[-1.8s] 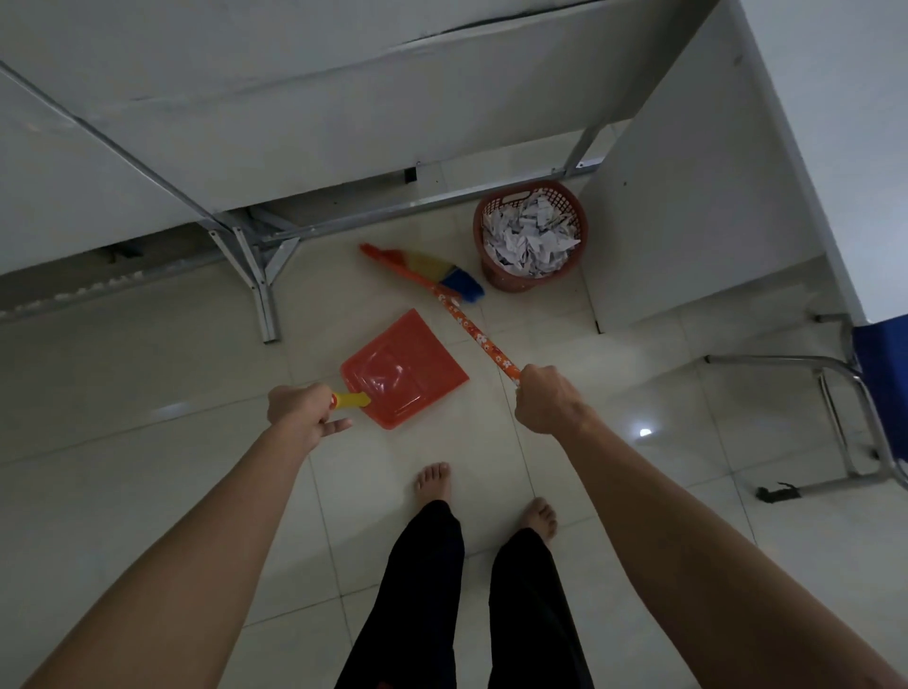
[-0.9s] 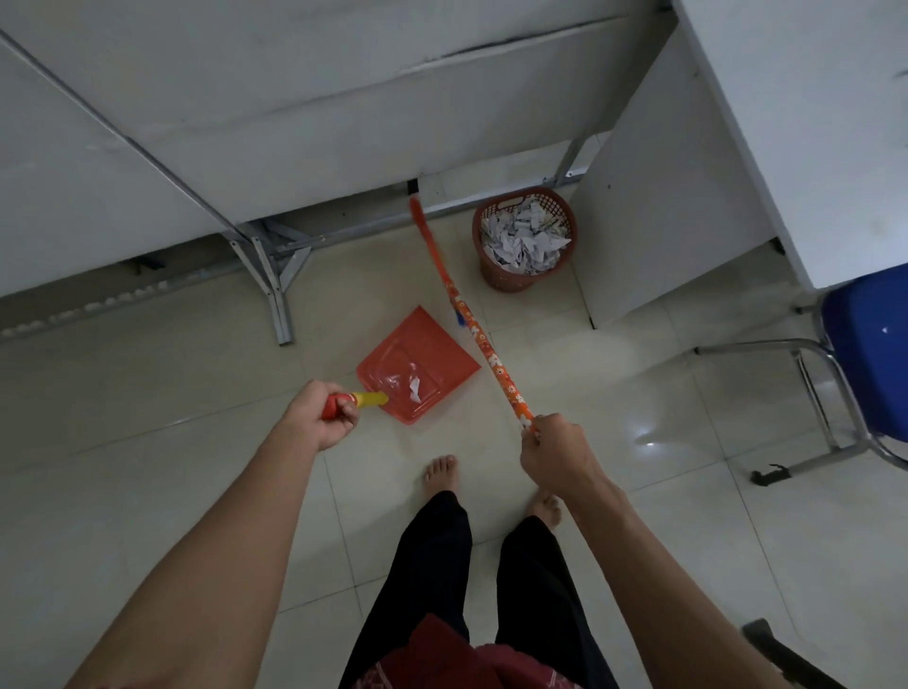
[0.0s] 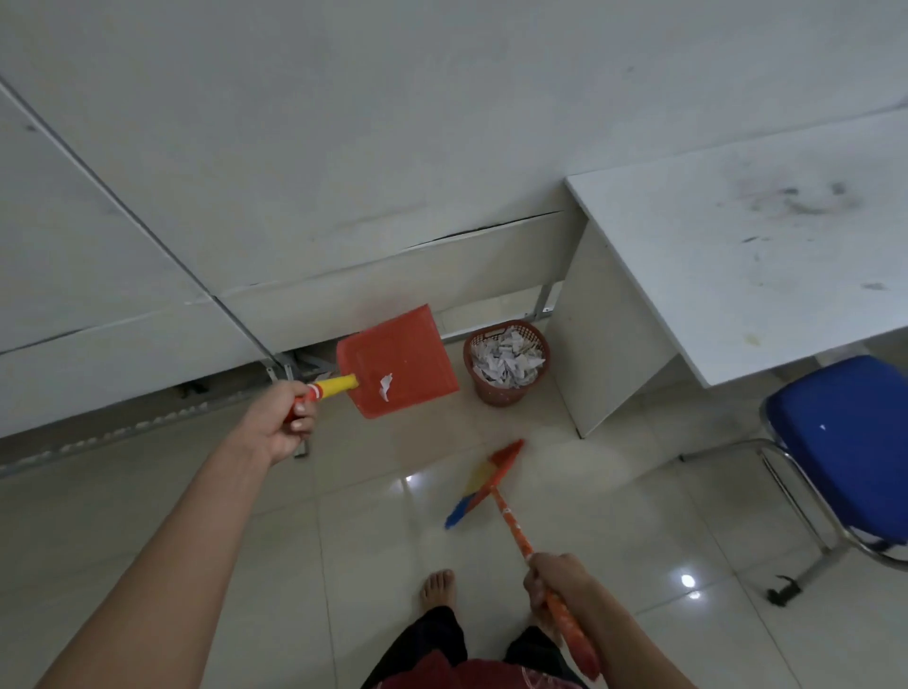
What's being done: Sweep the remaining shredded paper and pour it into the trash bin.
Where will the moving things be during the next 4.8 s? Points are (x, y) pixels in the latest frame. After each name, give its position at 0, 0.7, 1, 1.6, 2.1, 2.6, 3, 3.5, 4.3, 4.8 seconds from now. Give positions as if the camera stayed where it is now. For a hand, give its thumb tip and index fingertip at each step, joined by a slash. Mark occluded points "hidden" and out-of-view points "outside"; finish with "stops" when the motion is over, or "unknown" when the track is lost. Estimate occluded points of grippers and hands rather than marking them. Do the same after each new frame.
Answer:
red dustpan with yellow handle: (396, 364) (520, 302) (537, 290) (473, 325) (220, 565) outside outside hidden hidden hidden
orange broom with multicolored bristles: (508, 516) (581, 524) (582, 512) (553, 521) (385, 589) outside outside outside outside outside
small white paper scrap: (386, 385) (512, 332) hidden hidden hidden hidden hidden hidden hidden hidden
left hand: (312, 398)/(307, 390) (489, 376)/(477, 360) (516, 390)/(507, 368) (428, 436)/(412, 424) (187, 641)/(183, 659) outside outside outside unknown
right hand: (536, 572)/(534, 575) (586, 557)/(585, 555) (580, 514)/(584, 532) (562, 552)/(561, 555) (396, 593)/(397, 623) outside outside outside outside outside

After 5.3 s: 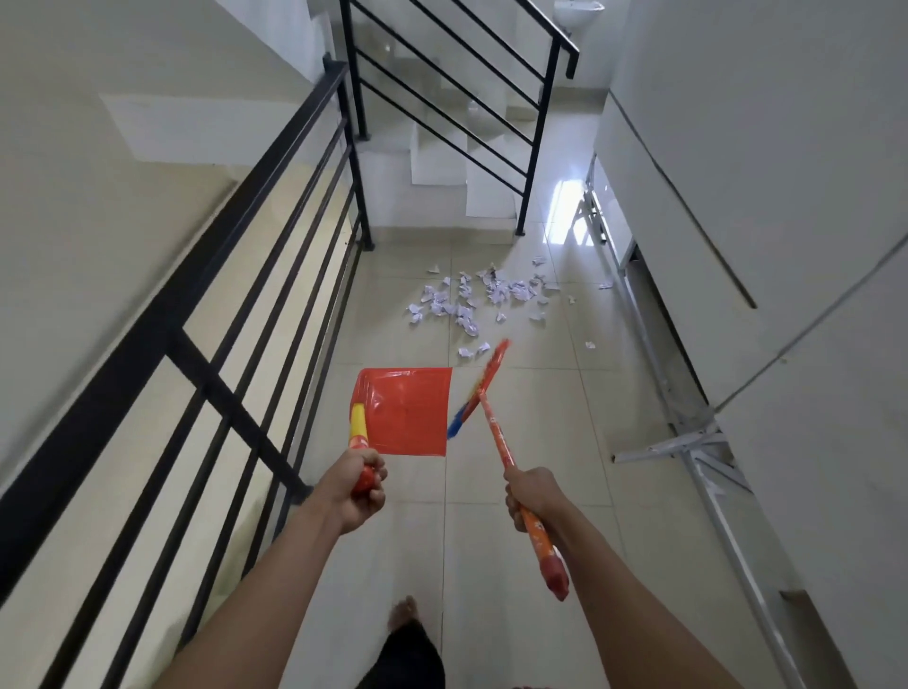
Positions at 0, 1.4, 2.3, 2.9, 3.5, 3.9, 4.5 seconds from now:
red dustpan with yellow handle: (402, 412) (368, 205) (397, 187) (420, 171) (480, 158) (490, 151) (509, 157)
orange broom with multicolored bristles: (497, 430) (408, 221) (439, 194) (459, 185) (514, 160) (528, 183) (541, 176)
pile of shredded white paper: (475, 298) (475, 298) (461, 179) (481, 181) (507, 172) (500, 225) (509, 278)
left hand: (382, 472)/(376, 459) (362, 221)/(359, 215) (386, 192)/(385, 196) (414, 176)/(414, 178) (467, 165)/(466, 163) (478, 161)/(476, 156) (499, 168)/(498, 161)
right hand: (509, 476)/(506, 488) (416, 231)/(419, 242) (444, 202)/(445, 211) (465, 198)/(463, 194) (508, 177)/(506, 176) (525, 193)/(524, 186) (529, 195)/(526, 193)

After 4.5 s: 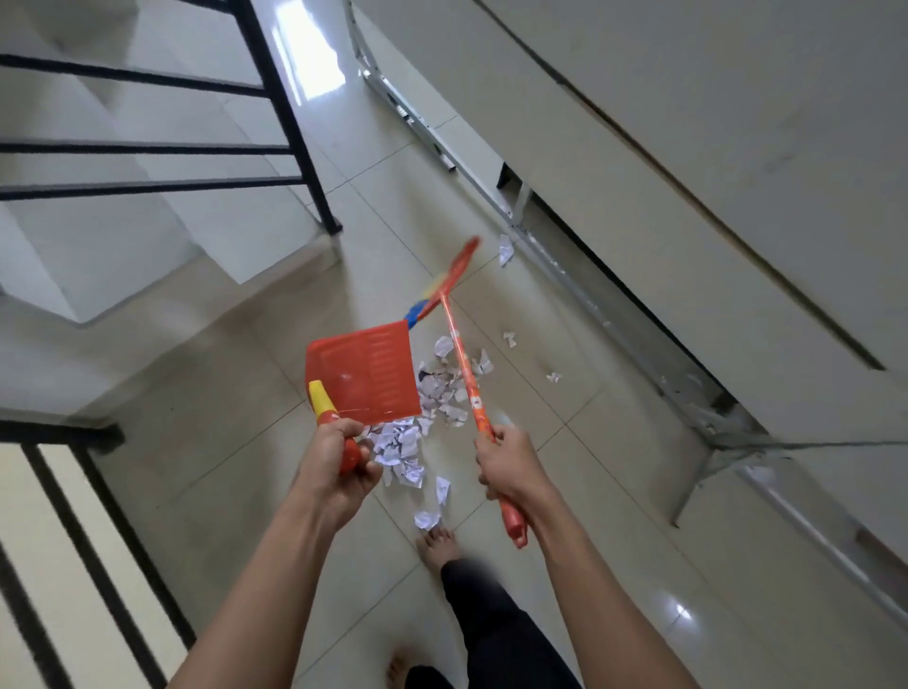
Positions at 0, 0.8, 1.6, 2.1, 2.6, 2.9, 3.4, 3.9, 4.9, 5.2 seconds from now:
red dustpan with yellow handle: (362, 376) (438, 319) (450, 379) (471, 365) (433, 461) (360, 578) (284, 633) (297, 564) (315, 544) (314, 553)
orange broom with multicolored bristles: (461, 354) (523, 286) (564, 356) (566, 352) (551, 478) (468, 566) (445, 532) (350, 429) (349, 396) (405, 432)
pile of shredded white paper: (417, 415) (417, 415) (417, 415) (417, 415) (425, 459) (427, 448) (386, 423) (386, 423) (386, 423) (397, 434)
left hand: (368, 435)/(353, 426) (434, 379)/(427, 371) (446, 434)/(436, 421) (444, 431)/(439, 420) (402, 538)/(391, 526) (338, 660)/(326, 654) outside (262, 653)/(270, 654) (247, 634)/(257, 624) (233, 620)/(232, 622)
right hand: (479, 437)/(479, 450) (547, 336)/(548, 331) (590, 445)/(582, 418) (587, 416)/(588, 400) (586, 574)/(568, 560) outside/(511, 669) (476, 640)/(473, 621) (416, 476)/(410, 434) (406, 408)/(399, 405) (469, 456)/(464, 444)

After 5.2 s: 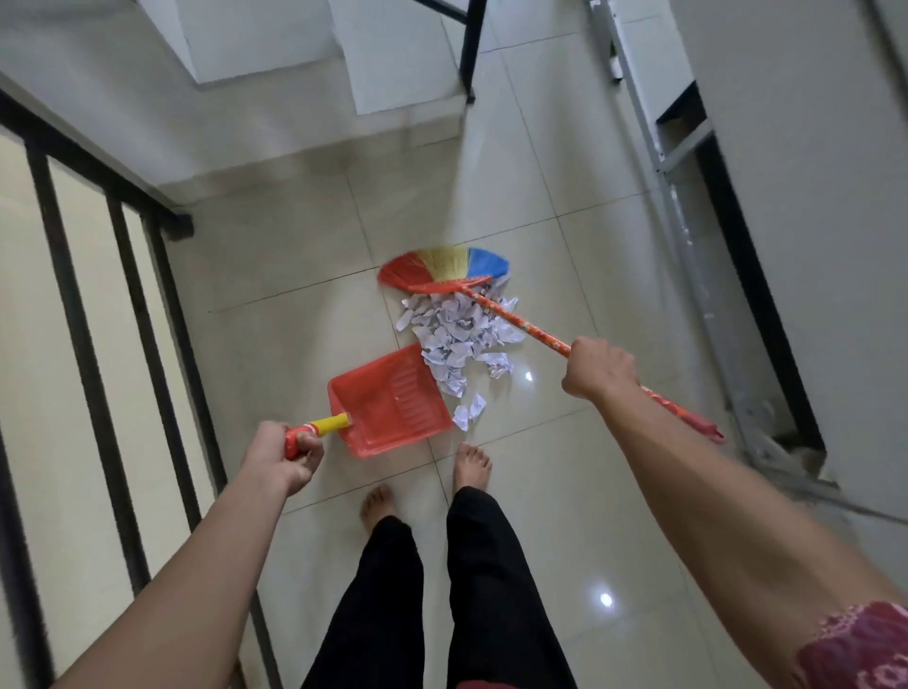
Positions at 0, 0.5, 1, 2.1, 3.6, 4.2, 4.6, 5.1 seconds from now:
red dustpan with yellow handle: (389, 402) (362, 415) (392, 407) (387, 471) (408, 478) (322, 426) (320, 387) (319, 388)
orange broom with multicolored bristles: (518, 321) (513, 410) (471, 421) (571, 491) (511, 487) (477, 357) (407, 371) (378, 416)
pile of shredded white paper: (461, 334) (465, 373) (459, 390) (415, 408) (387, 395) (329, 392) (340, 368) (341, 363)
left hand: (296, 431)/(298, 432) (284, 466)/(296, 469) (324, 446)/(330, 444) (286, 557)/(276, 567) (352, 567)/(357, 566) (252, 503)/(252, 503) (247, 454)/(247, 451) (242, 458)/(245, 458)
right hand: (584, 371)/(577, 358) (556, 502)/(557, 489) (517, 516)/(506, 520) (597, 596)/(584, 584) (559, 607)/(549, 596) (502, 437)/(505, 426) (457, 433)/(458, 431) (451, 519)/(441, 528)

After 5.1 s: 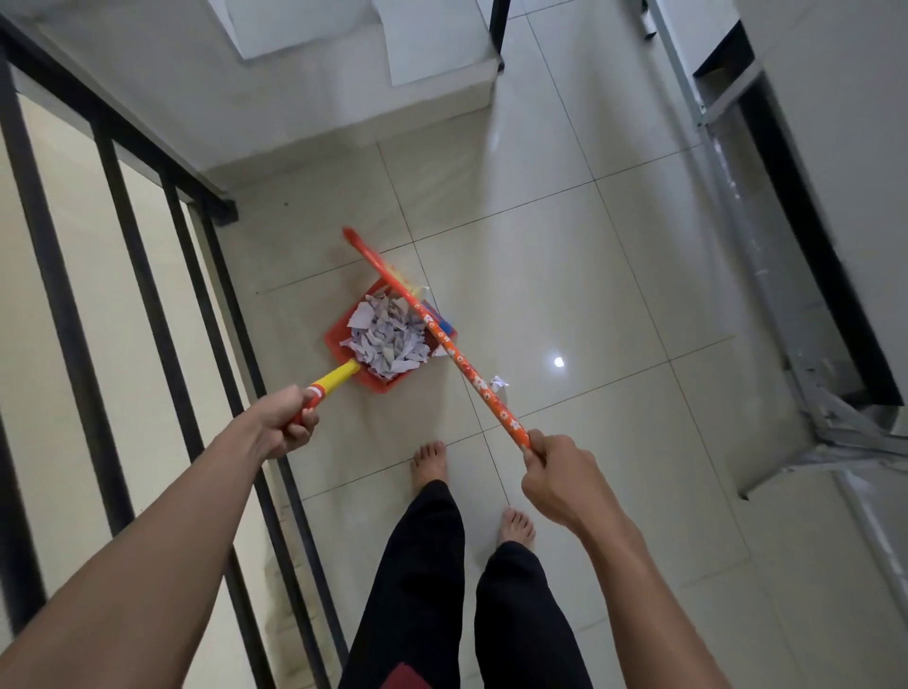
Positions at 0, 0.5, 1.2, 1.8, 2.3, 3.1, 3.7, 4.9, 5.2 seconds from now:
red dustpan with yellow handle: (386, 337) (405, 397) (399, 506) (388, 469) (445, 434) (458, 428) (459, 444) (520, 460) (645, 485)
orange broom with multicolored bristles: (454, 352) (563, 396) (491, 508) (482, 369) (512, 309) (517, 344) (543, 379) (800, 417) outside
pile of shredded white paper: (387, 334) (407, 395) (402, 506) (388, 467) (445, 432) (458, 424) (458, 445) (525, 458) (651, 484)
left hand: (316, 404)/(319, 404) (318, 503)/(322, 506) (338, 613)/(343, 617) (369, 559)/(369, 557) (446, 533)/(445, 547) (468, 510)/(463, 537) (481, 543)/(481, 551) (501, 633)/(509, 647) (555, 667)/(560, 675)
right hand: (533, 451)/(523, 461) (613, 523)/(601, 518) (506, 600)/(487, 608) (523, 447)/(513, 449) (575, 323)/(570, 316) (587, 329)/(606, 327) (639, 366)/(669, 374) outside outside

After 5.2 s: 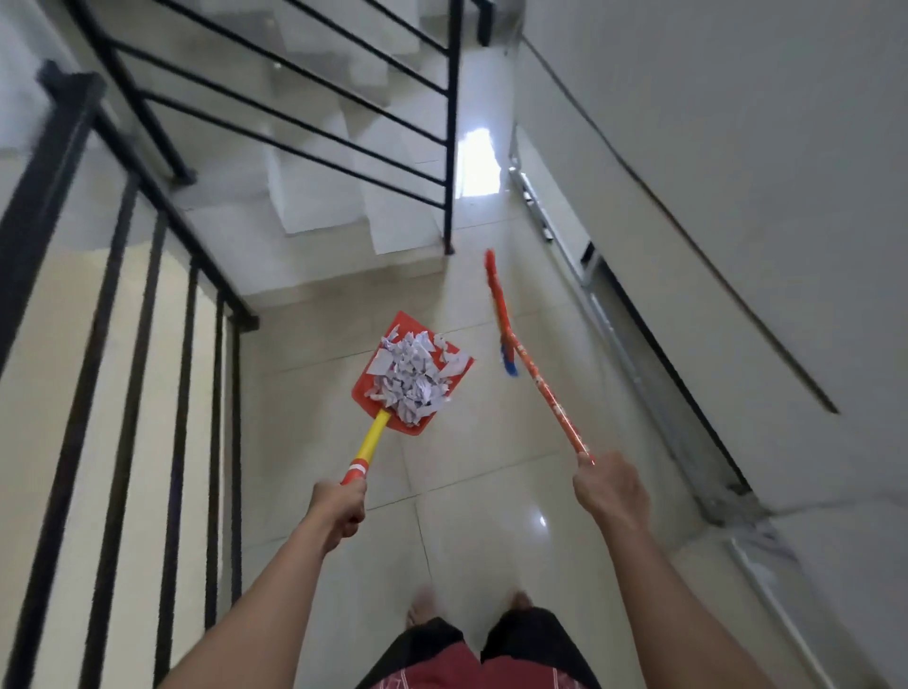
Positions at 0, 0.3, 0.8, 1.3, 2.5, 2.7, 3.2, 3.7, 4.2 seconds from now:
red dustpan with yellow handle: (410, 375) (512, 411) outside outside hidden hidden hidden hidden hidden
orange broom with multicolored bristles: (539, 381) (660, 508) outside outside hidden hidden hidden hidden hidden
pile of shredded white paper: (413, 375) (516, 412) outside outside hidden hidden hidden hidden hidden
left hand: (358, 486)/(361, 491) (419, 520)/(418, 526) outside outside unknown
right hand: (587, 454)/(596, 470) (693, 605)/(694, 622) outside outside unknown

